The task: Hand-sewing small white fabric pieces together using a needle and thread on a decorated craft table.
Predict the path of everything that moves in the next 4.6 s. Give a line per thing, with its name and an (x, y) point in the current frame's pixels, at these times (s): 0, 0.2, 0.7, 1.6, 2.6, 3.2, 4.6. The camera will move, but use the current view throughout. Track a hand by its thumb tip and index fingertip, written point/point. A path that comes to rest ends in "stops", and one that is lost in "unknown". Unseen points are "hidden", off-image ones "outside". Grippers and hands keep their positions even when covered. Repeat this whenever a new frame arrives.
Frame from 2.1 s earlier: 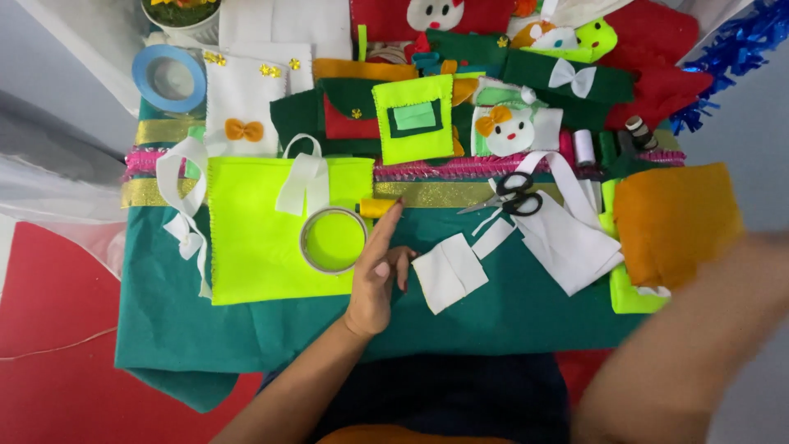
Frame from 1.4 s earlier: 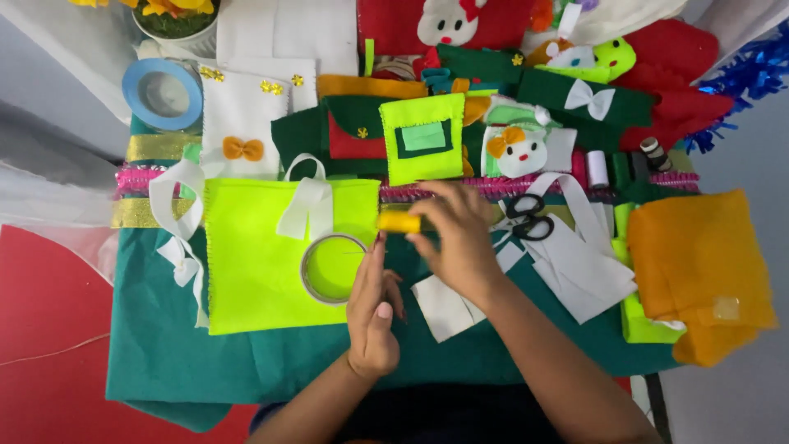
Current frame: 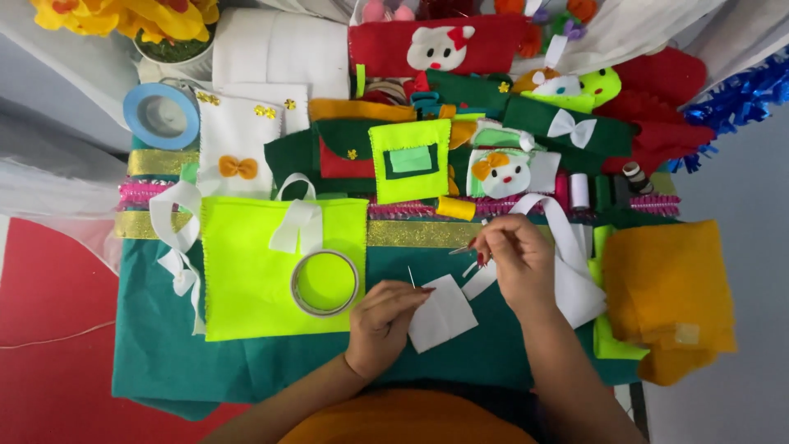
sewing needle with yellow thread: (411, 276) hidden hidden (440, 274) (440, 285) (444, 288) (447, 293)
left hand: (418, 303)/(428, 295) (429, 314)/(438, 312) (434, 314)/(442, 306) (440, 288)/(438, 271) (428, 282)/(432, 283) (435, 287)/(440, 286) (442, 293)/(446, 293)
right hand: (487, 234)/(481, 239) (495, 249)/(488, 247) (475, 269)/(470, 271) (455, 281)/(456, 268) (467, 281)/(462, 282) (458, 279)/(455, 280) (467, 297)/(462, 299)

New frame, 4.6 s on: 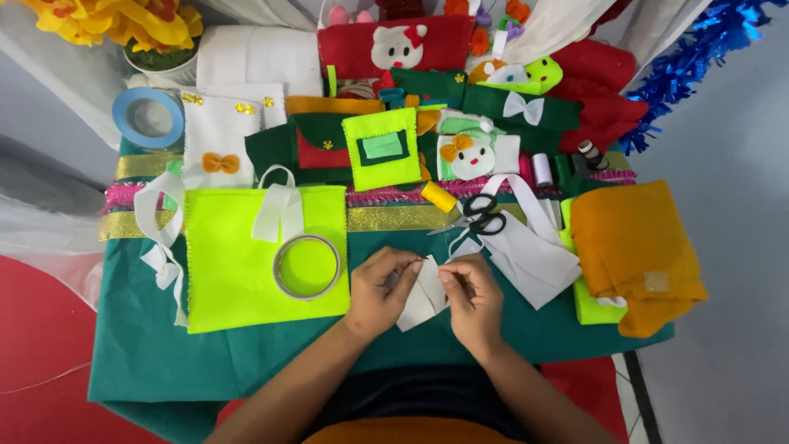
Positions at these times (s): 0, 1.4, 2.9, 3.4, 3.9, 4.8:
sewing needle with yellow thread: (424, 259) (428, 271) (424, 270) (425, 259) (392, 244) (412, 300)
left hand: (419, 260)/(423, 259) (424, 275)/(431, 274) (426, 278)/(431, 277) (417, 268)/(421, 265) (378, 246)/(379, 240) (385, 336)/(393, 349)
right hand: (445, 266)/(441, 269) (439, 271)/(431, 282) (431, 270)/(426, 266) (487, 239)/(482, 240) (461, 243)/(458, 246) (448, 192)/(450, 193)

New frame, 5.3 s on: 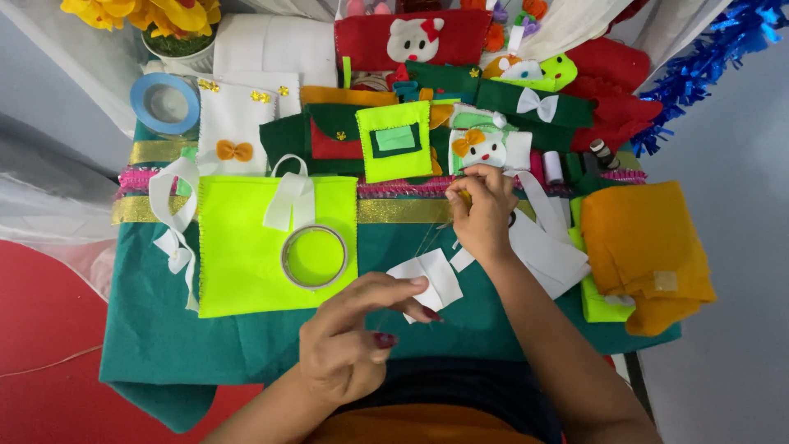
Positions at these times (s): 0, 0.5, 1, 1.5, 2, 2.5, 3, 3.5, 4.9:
yellow thread spool: (462, 195) (464, 191) (475, 211) stops
black-handled scissors: hidden hidden (483, 213) (491, 221) (480, 254) (475, 245) (479, 263) (468, 256) (521, 206)
sewing needle with yellow thread: (415, 274) (332, 256) (263, 241) (204, 229) (190, 234) (177, 237) (162, 238) (158, 245) (153, 275)
left hand: (379, 344)/(382, 350) (242, 250)/(242, 251) (191, 221)/(192, 226) (179, 232)/(180, 231) (177, 239)/(177, 237) (162, 243)/(163, 241) (152, 244)/(150, 240) (142, 250)/(143, 248) (151, 276)/(148, 275)
right hand: (449, 195)/(453, 190) (452, 198)/(454, 195) (501, 223)/(491, 202) (513, 226)/(504, 205) (479, 241)/(470, 274) (462, 238)/(463, 263) (475, 253)/(470, 288) (463, 246)/(463, 275) (425, 225)/(415, 231)

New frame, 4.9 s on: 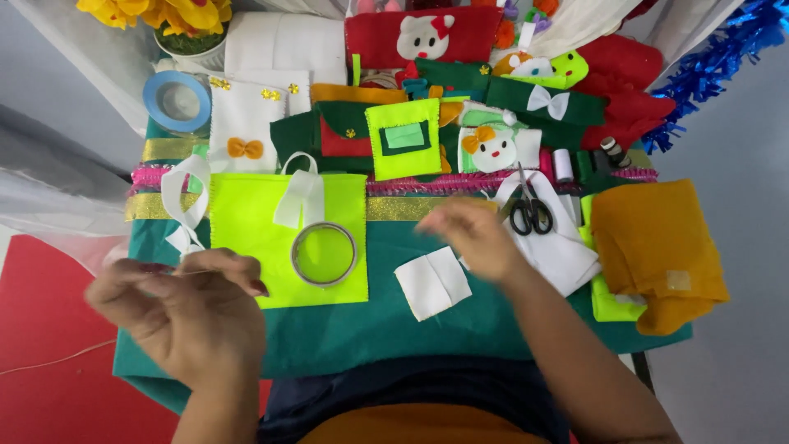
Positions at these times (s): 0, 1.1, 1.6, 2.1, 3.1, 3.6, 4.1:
sewing needle with yellow thread: (166, 273) (456, 259) (469, 312) (461, 323) (439, 306) (390, 272) (385, 302)
left hand: (164, 274)/(161, 273) (408, 308)/(412, 298) (428, 363)/(424, 368) (420, 378)/(410, 383) (444, 304)/(461, 272) (303, 203)/(317, 204) (318, 205)/(339, 198)
right hand: (433, 224)/(422, 231) (541, 212)/(531, 224) (544, 252)/(514, 262) (527, 274)/(496, 275) (436, 306)/(435, 326) (454, 317)/(441, 336) (465, 372)/(468, 357)

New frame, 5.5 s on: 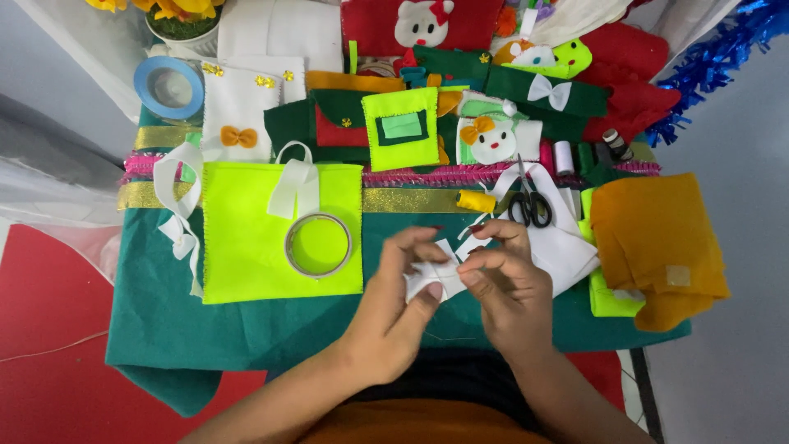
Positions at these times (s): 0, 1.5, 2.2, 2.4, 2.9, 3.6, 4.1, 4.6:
sewing needle with yellow thread: (449, 274) (475, 302) (478, 306) (481, 307) (465, 301) (444, 293) (463, 290) (432, 271)
left hand: (437, 285)/(435, 235) (471, 311)/(471, 313) (471, 308)/(478, 304) (480, 307)/(473, 304) (467, 308)/(492, 301) (446, 271)/(462, 273) (418, 255)/(433, 258) (411, 231)/(424, 237)
right hand: (465, 271)/(462, 269) (483, 302)/(479, 306) (488, 296)/(486, 299) (497, 302)/(482, 307) (489, 303)/(475, 314) (460, 300)/(445, 307) (480, 312)/(464, 321) (441, 308)/(429, 308)

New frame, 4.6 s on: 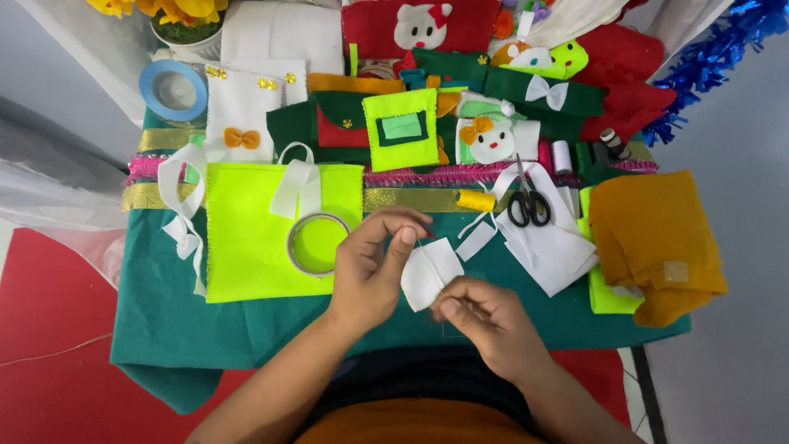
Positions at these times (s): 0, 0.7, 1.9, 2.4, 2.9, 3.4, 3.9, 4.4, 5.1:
sewing needle with yellow thread: (434, 269) (444, 290) (443, 303) (446, 297) (445, 303) (464, 293) (466, 302) (472, 303) (467, 293)
left hand: (412, 228)/(426, 234) (409, 241)/(443, 225) (448, 269)/(467, 289) (450, 267)/(460, 291) (453, 271)/(471, 286) (458, 288)/(467, 295) (454, 313)/(459, 314) (448, 297)/(464, 301) (461, 308)/(467, 309)
right hand: (442, 306)/(430, 306) (473, 269)/(465, 259) (482, 260)/(476, 265) (466, 267)/(463, 271) (465, 280)/(464, 277) (473, 291)/(471, 290) (476, 299)/(471, 294) (486, 302)/(478, 299) (483, 294)/(470, 301)

